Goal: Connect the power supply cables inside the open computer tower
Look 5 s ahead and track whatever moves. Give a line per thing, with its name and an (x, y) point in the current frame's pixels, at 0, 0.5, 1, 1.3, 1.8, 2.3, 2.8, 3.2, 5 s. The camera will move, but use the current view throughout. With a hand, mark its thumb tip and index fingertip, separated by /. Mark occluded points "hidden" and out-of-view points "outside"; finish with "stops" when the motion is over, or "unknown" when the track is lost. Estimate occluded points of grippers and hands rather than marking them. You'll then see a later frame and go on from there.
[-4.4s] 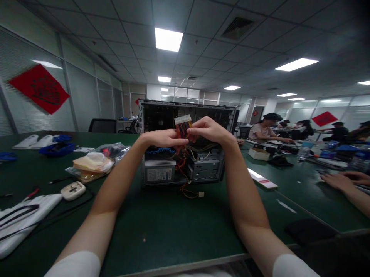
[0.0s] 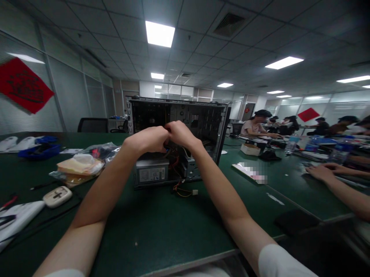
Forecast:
white 24-pin power connector with multicolored wires: hidden hidden hidden hidden hidden hidden (164, 155) (163, 143) (173, 132)
left hand: (163, 151)/(163, 148) (164, 148)/(164, 146) (161, 146)/(161, 147) (161, 146)/(159, 147) (163, 144)/(166, 146) (162, 151)/(162, 150) (162, 163)/(168, 161) (159, 157)/(179, 140) unknown
right hand: (166, 133)/(165, 134) (169, 135)/(167, 136) (168, 138)/(165, 137) (168, 139)/(164, 140) (170, 139)/(166, 140) (163, 147)/(163, 146) (167, 162)/(172, 164) (174, 154)/(181, 154) (183, 150)/(179, 151)

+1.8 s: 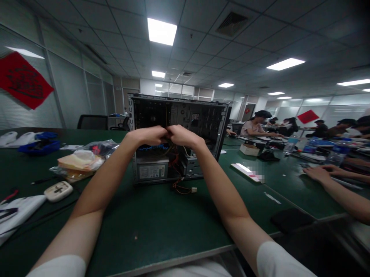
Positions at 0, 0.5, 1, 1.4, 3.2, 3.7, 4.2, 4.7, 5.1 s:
white 24-pin power connector with multicolored wires: hidden hidden (164, 153) (164, 141) (174, 130) (181, 131) (188, 121) stops
left hand: (163, 142)/(166, 145) (162, 149)/(162, 148) (162, 160)/(168, 159) (160, 153)/(179, 138) unknown
right hand: (170, 137)/(166, 138) (163, 145)/(163, 144) (167, 160)/(171, 162) (174, 152)/(181, 152) (183, 147)/(179, 149) (183, 145)/(183, 151) (187, 136)/(188, 145) (187, 134)/(187, 142) (190, 135)/(190, 143)

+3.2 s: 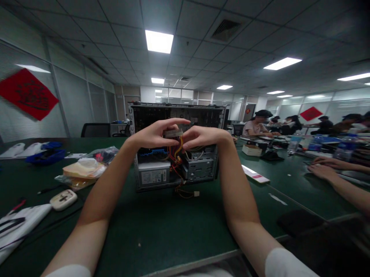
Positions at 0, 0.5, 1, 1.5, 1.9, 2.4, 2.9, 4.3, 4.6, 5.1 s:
white 24-pin power connector with multicolored wires: (173, 134) (181, 135) (187, 125) (187, 123) (190, 123) (196, 125) (189, 123) (185, 123) (187, 121) (187, 120)
right hand: (183, 151)/(180, 153) (183, 148)/(184, 155) (186, 140)/(188, 148) (186, 138)/(187, 145) (190, 138)/(191, 146) (195, 140)/(196, 147) (189, 137)/(192, 143) (185, 137)/(190, 145) (188, 133)/(190, 141) (186, 133)/(190, 141)

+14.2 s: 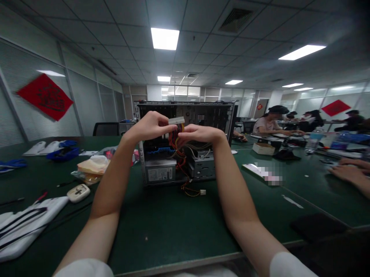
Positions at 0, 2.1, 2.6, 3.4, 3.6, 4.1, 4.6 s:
white 24-pin power connector with multicolored wires: (176, 122) (157, 134) hidden hidden hidden hidden hidden
left hand: (177, 129)/(168, 135) (155, 112)/(153, 116) (148, 99)/(149, 111) (146, 102)/(147, 113) (151, 103)/(150, 115) (153, 105)/(152, 116) (156, 105)/(154, 117)
right hand: (178, 138)/(176, 146) (160, 136)/(164, 140) (157, 139)/(159, 140) (158, 138)/(161, 140) (155, 140)/(159, 139) (159, 139)/(160, 138) (159, 140)/(161, 139)

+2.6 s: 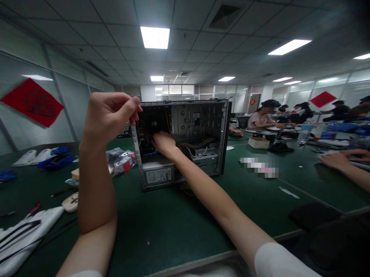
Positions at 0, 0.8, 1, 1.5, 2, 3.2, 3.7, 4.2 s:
left hand: (140, 100)/(143, 112) (139, 104)/(141, 115) (144, 104)/(144, 116) (146, 106)/(147, 117) (149, 106)/(148, 118) (157, 111)/(155, 121) (161, 120)/(161, 128) (157, 137)/(161, 138)
right hand: (154, 140)/(156, 141) (155, 139)/(158, 141) (152, 142)/(156, 140) (155, 140)/(157, 138) (156, 141)/(158, 140) (153, 137)/(155, 139) (150, 137)/(154, 137) (159, 127)/(160, 133)

